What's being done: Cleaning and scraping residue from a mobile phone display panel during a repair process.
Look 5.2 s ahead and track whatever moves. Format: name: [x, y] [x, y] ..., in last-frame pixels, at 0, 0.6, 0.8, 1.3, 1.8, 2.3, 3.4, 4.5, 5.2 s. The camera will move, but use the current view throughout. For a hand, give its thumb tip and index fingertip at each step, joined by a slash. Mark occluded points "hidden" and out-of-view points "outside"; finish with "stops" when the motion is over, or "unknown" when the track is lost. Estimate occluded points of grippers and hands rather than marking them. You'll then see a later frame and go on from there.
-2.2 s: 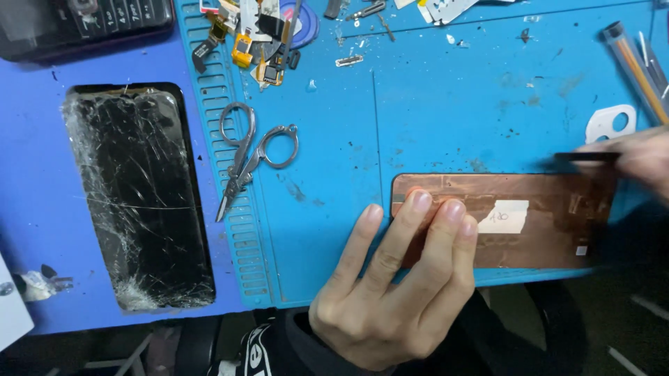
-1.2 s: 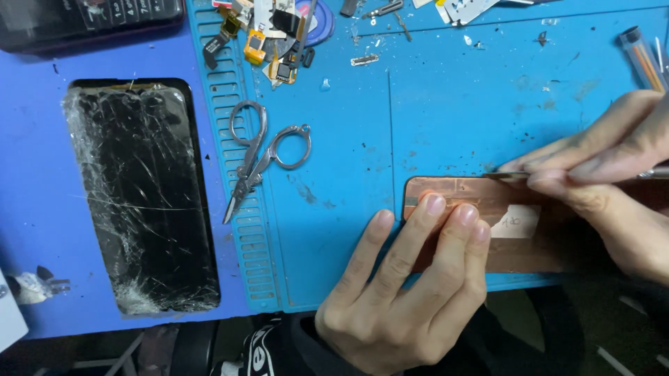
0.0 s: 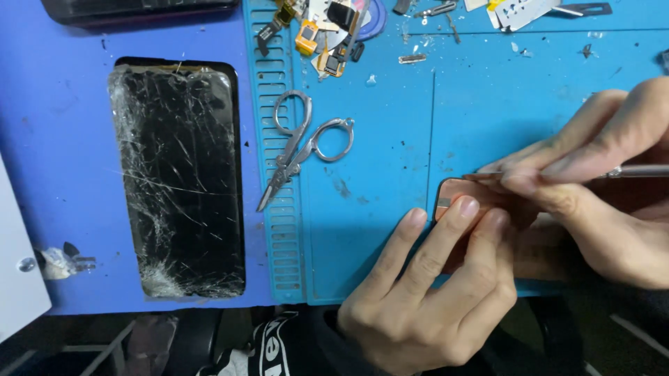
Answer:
copper-backed phone display panel: [544, 234] [542, 235] [545, 238] [544, 239] [544, 235] [542, 233] [528, 229] [539, 235] [541, 233]
thin metal scraper knife: [570, 173] [562, 174] [564, 176] [565, 177] [569, 176] [576, 175] [547, 174] [578, 181] [578, 184]
left hand: [485, 249]/[498, 236] [479, 258]/[485, 241] [481, 262]/[487, 239] [487, 257]/[486, 240] [481, 258]/[488, 237] [479, 257]/[486, 236] [482, 254]/[487, 234] [491, 259]/[490, 237] [489, 259]/[493, 239]
right hand: [532, 170]/[542, 179] [526, 170]/[526, 189] [532, 168]/[534, 179] [532, 171]/[535, 179] [539, 172]/[543, 182] [533, 175]/[526, 184] [519, 169]/[531, 171] [539, 177]/[551, 188] [534, 180]/[541, 193]

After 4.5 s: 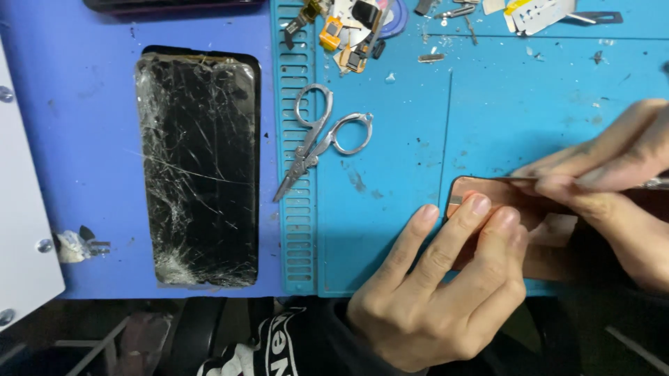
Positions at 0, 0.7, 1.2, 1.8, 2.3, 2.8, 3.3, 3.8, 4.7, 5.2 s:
thin metal scraper knife: [591, 182] [591, 185] [565, 179] [589, 183] [602, 194] [619, 199] [615, 192] [607, 191] [600, 192] [626, 200]
left hand: [504, 257]/[503, 234] [502, 256]/[506, 237] [496, 257]/[499, 234] [497, 249]/[507, 228] [495, 249]/[513, 233] [497, 253]/[516, 232] [498, 252]/[511, 237] [494, 253]/[511, 236] [497, 251]/[515, 237] [501, 250]/[521, 236]
right hand: [552, 177]/[564, 188] [547, 181]/[554, 193] [555, 180]/[567, 185] [574, 182]/[575, 200] [550, 184]/[553, 199] [558, 191]/[566, 203] [580, 191]/[590, 202] [576, 185]/[588, 189] [576, 186]/[594, 185] [574, 194]/[585, 210]

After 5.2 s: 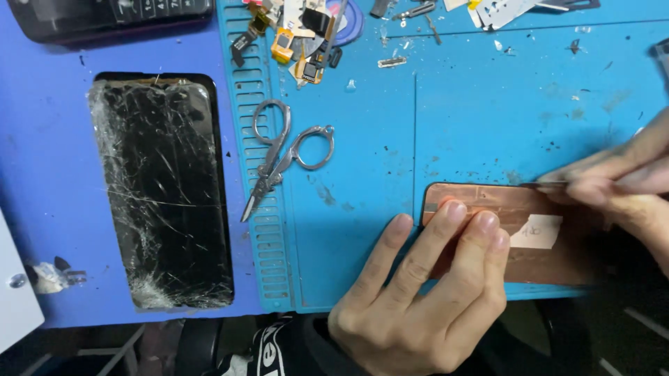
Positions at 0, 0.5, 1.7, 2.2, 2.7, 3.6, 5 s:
thin metal scraper knife: [608, 185] [613, 186] [612, 189] [599, 186] [594, 183] [607, 186] [598, 185]
right hand: [555, 182]/[567, 197] [589, 190]/[587, 198] [594, 186]/[590, 199] [581, 197]/[586, 203] [584, 190]/[586, 201] [585, 188]/[570, 193] [584, 187]/[599, 186]

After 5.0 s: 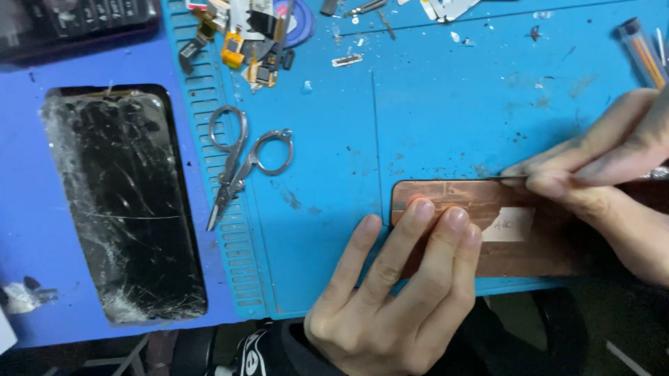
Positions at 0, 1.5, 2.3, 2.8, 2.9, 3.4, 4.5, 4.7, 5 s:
copper-backed phone display panel: [504, 228] [459, 226] [463, 230] stops
thin metal scraper knife: [582, 175] [574, 180] [583, 179] [606, 174] [601, 180] [594, 182] [607, 187] [600, 185] [607, 188]
left hand: [454, 250]/[468, 230] [472, 247]/[493, 225] [469, 252]/[490, 230] [470, 248]/[496, 227] stops
right hand: [568, 178]/[583, 176] [555, 180]/[551, 199] [536, 181]/[530, 191] [583, 174]/[575, 177] [578, 180]/[564, 180] [577, 182]/[571, 192] [583, 188]/[569, 186] [577, 184]/[571, 189] [576, 185]/[572, 193]

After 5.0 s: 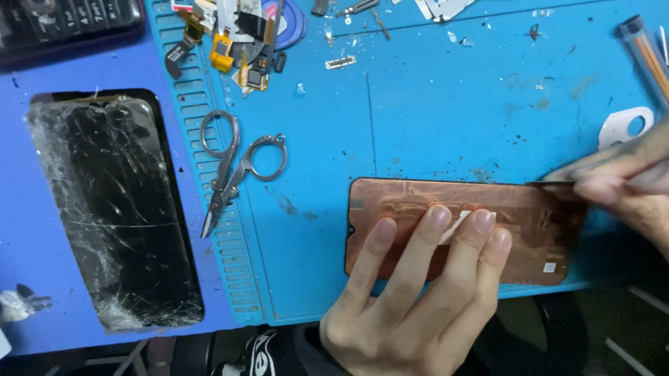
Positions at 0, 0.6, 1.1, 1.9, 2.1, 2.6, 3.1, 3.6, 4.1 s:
thin metal scraper knife: [612, 185] [610, 187] [620, 190] [619, 190] [626, 190] [631, 190] [626, 190] [640, 194] [629, 194]
right hand: [579, 183]/[576, 191] [588, 186]/[586, 199] [570, 185]/[570, 197] [581, 176]/[575, 187] [582, 173]/[568, 184] [586, 188]/[577, 197] [590, 193]/[589, 201] [591, 197]/[583, 207] [595, 194]/[575, 195]

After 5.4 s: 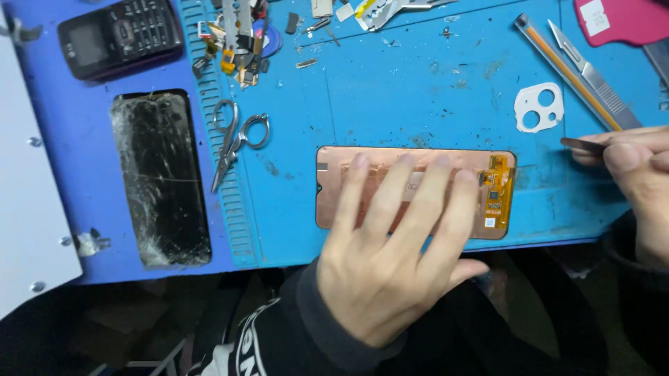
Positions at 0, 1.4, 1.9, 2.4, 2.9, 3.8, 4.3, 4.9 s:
copper-backed phone display panel: [415, 192] [409, 235] [381, 257] [389, 251] [386, 245] [376, 247] stops
thin metal scraper knife: [604, 150] [577, 133] [562, 150] [549, 165] [511, 179] [517, 185] [530, 178] [494, 193]
left hand: [482, 260]/[465, 174] [529, 292]/[549, 302] [378, 272]/[391, 241] [400, 279]/[417, 242] [394, 210]/[403, 218] [384, 246]/[389, 220] [390, 226]/[397, 213] [394, 223]/[398, 201]
right hand: [614, 145]/[592, 163] [595, 131]/[570, 138] unknown

